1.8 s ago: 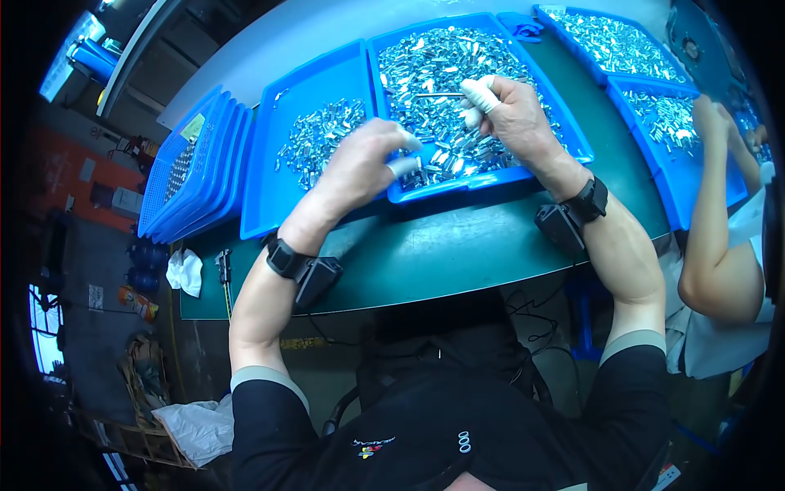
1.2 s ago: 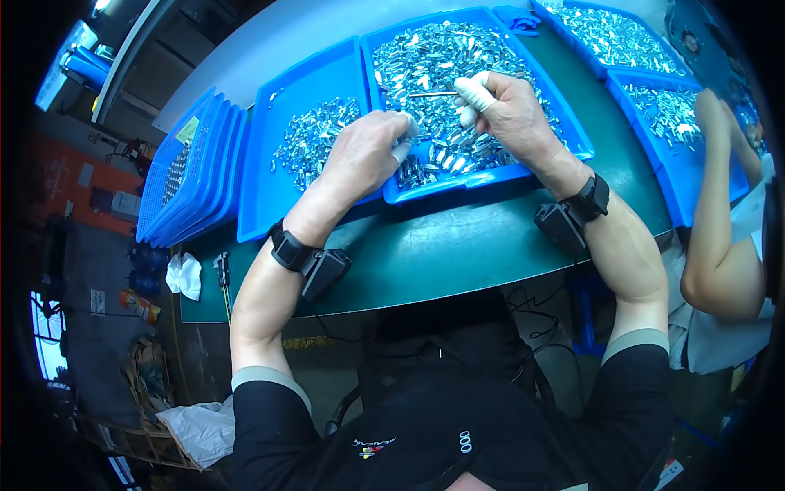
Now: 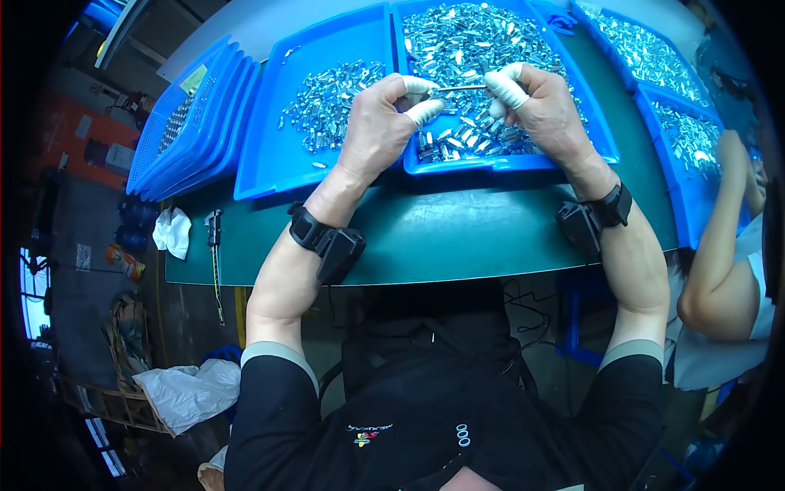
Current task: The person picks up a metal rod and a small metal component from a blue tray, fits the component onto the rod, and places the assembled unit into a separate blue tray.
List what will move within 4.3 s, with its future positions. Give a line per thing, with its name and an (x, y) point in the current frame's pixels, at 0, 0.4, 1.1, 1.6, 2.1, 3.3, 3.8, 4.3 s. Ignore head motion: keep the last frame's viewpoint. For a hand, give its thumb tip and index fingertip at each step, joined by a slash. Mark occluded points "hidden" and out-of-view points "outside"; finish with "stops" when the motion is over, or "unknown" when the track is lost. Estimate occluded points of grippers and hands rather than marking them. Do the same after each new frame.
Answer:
thin metal rod: (466, 87) (467, 102) (459, 112) (463, 109) (462, 109) (460, 82) (459, 85) (457, 96)
small shiny metal sleeve: (429, 92) (446, 108) (448, 116) (450, 114) (450, 114) hidden hidden hidden
small shiny metal sleeve: hidden hidden hidden hidden hidden (446, 119) (420, 85) (437, 96)
left hand: (438, 108)/(433, 92) (446, 117)/(443, 100) (455, 127)/(448, 112) (457, 128)/(451, 112) (458, 128)/(454, 111) (438, 129)/(447, 112) (418, 86)/(414, 74) (441, 102)/(439, 87)
right hand: (485, 80)/(487, 96) (476, 98)/(488, 103) (474, 121)/(479, 125) (470, 116)/(469, 104) (474, 111)/(482, 117) (481, 81)/(490, 93) (482, 83)/(490, 94) (472, 93)/(481, 113)

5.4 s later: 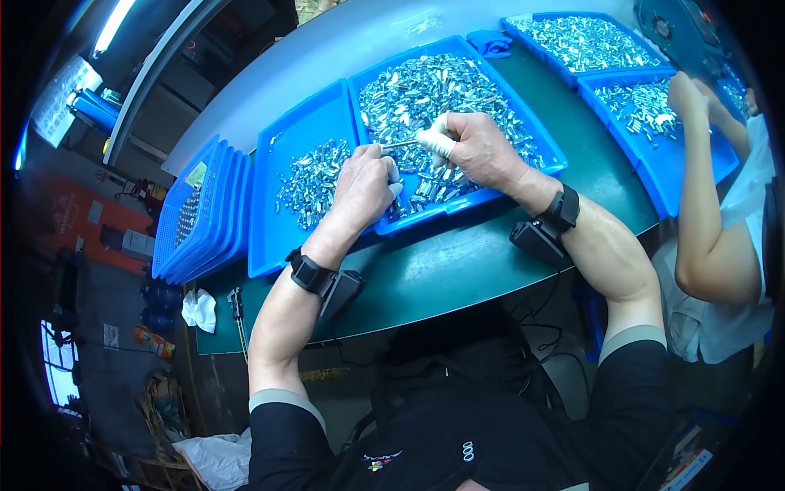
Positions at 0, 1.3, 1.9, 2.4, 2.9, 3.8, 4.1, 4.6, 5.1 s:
thin metal rod: (405, 144) (413, 170) (405, 138) (404, 141) (404, 144) (405, 150) (409, 160) (405, 139) (407, 138)
small shiny metal sleeve: hidden hidden hidden (399, 184) (378, 153) (384, 157) (397, 163) (304, 154) hidden
left hand: (393, 192)/(390, 179) (404, 182)/(402, 171) (369, 182)/(375, 161) (391, 192)/(395, 182) (378, 162)/(380, 149) (381, 161)/(381, 150) (395, 168)/(392, 155) (314, 159)/(306, 151) (409, 192)/(400, 186)
right hand: (418, 139)/(431, 150) (416, 166)/(432, 175) (419, 130)/(433, 151) unknown

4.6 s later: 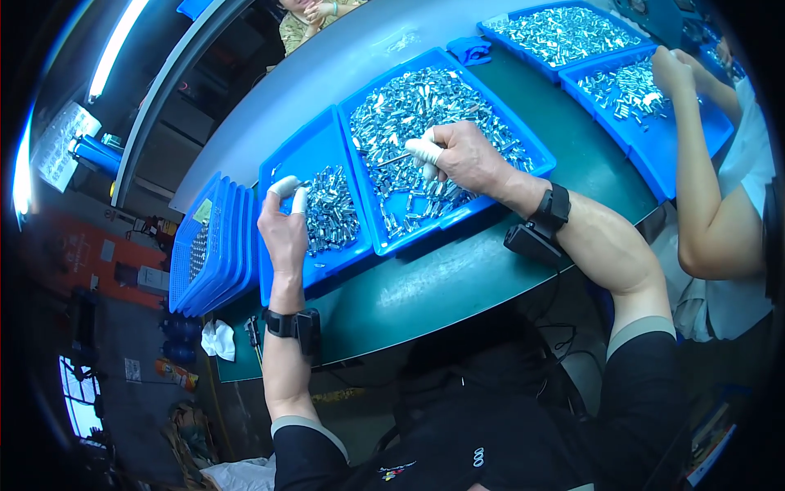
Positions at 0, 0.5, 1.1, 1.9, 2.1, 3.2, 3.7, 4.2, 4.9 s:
thin metal rod: (396, 160) (398, 159) (401, 176) (400, 170) (399, 164) (405, 180) (407, 196) stops
small shiny metal sleeve: hidden (407, 201) (388, 187) (374, 189) hidden hidden hidden hidden hidden
left hand: (313, 188)/(304, 181) (408, 210)/(399, 205) (391, 192)/(383, 184) (371, 197)/(365, 187) (343, 201)/(337, 185) (389, 196)/(381, 189) (398, 209)/(393, 198) stops
right hand: (409, 147)/(421, 166) (411, 152)/(420, 160) (411, 163)/(422, 167) (408, 160)/(423, 174) (408, 151)/(425, 169) (412, 167)/(424, 169) (418, 192)/(426, 200) (413, 194)/(421, 187) (413, 186)/(424, 185)

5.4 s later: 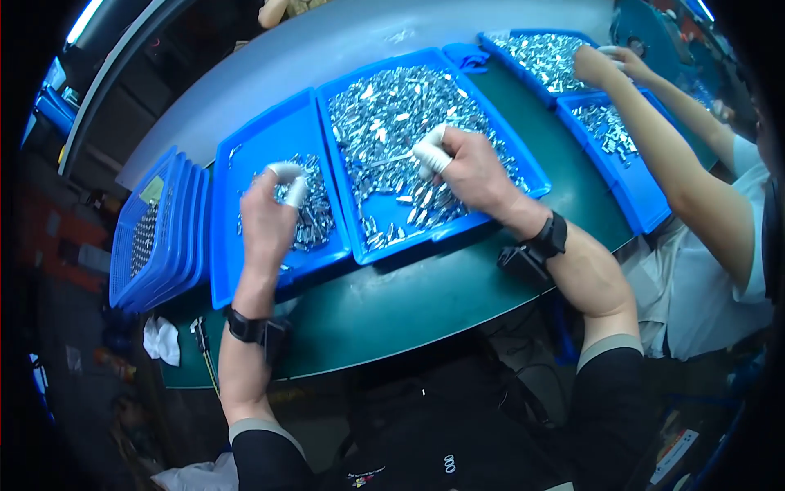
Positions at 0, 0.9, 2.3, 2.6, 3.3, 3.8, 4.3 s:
thin metal rod: (397, 158) (392, 161) (395, 187) (397, 186) (389, 158) (387, 166) (393, 167)
left hand: (307, 187)/(300, 174) (394, 218)/(386, 203) (384, 198)/(378, 186) (386, 200)/(379, 188) (394, 213)/(396, 198) (359, 176)/(360, 160) (364, 182)/(361, 169)
right hand: (415, 152)/(423, 164) (413, 154)/(419, 159) (405, 179)/(423, 189) (403, 179)/(418, 191) (409, 150)/(418, 163) stops

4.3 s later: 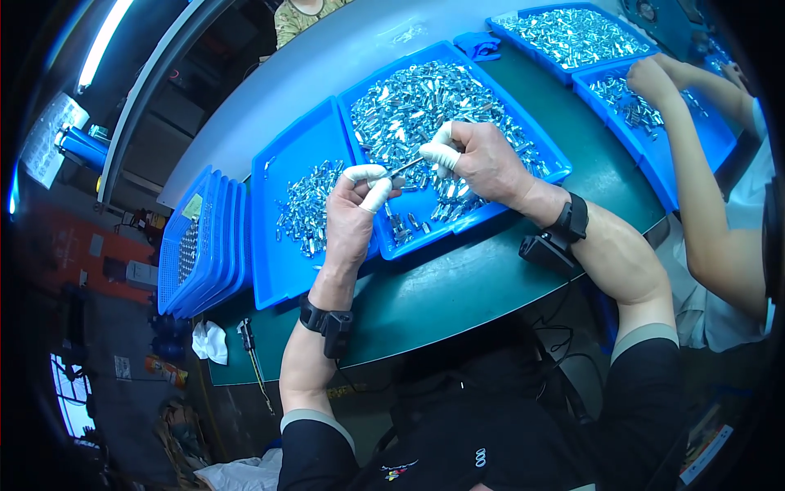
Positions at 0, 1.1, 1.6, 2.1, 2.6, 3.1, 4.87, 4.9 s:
thin metal rod: (410, 164) (412, 180) (410, 179) (410, 180) (406, 181) (405, 176) (383, 169) (388, 168)
left hand: (385, 182)/(381, 170) (400, 191)/(395, 180) (398, 191)/(392, 179) (397, 190)/(392, 179) (395, 190)/(390, 178) (385, 188)/(381, 177) (389, 249)/(388, 222) (390, 247)/(387, 221)
right hand: (423, 152)/(436, 162) (422, 178)/(430, 182) (421, 176)/(429, 177) (421, 179)/(426, 176) (422, 185)/(426, 175) (421, 171)/(431, 178) (403, 168)/(412, 168) (404, 169)/(413, 166)

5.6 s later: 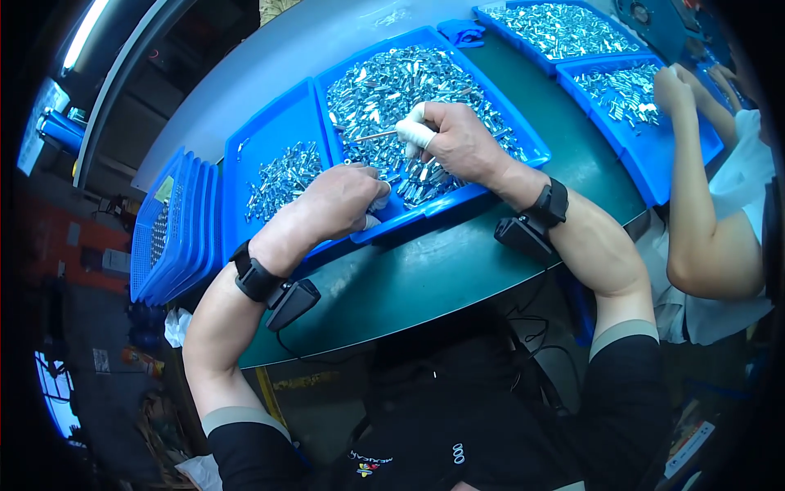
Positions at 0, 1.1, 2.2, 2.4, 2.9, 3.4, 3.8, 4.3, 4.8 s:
thin metal rod: (380, 135) (378, 139) (379, 149) (382, 151) (369, 164) (378, 166) (382, 161) (374, 148) (376, 140)
small shiny metal sleeve: hidden (351, 146) (360, 159) (361, 161) (353, 169) (365, 171) (370, 165) hidden hidden
left hand: (367, 220)/(374, 201) (353, 154)/(357, 147) (355, 162)/(354, 151) (361, 166)/(360, 154) (352, 172)/(350, 160) (366, 181)/(361, 167) (368, 174)/(363, 163) (337, 194)/(338, 177) (371, 191)/(371, 182)
right hand: (397, 131)/(405, 141) (396, 135)/(403, 145) (397, 132)/(406, 144) (394, 139)/(406, 157) (381, 164)/(390, 156) (386, 161)/(399, 168) (393, 156)/(401, 159) (395, 142)/(404, 150) (396, 137)/(402, 143)

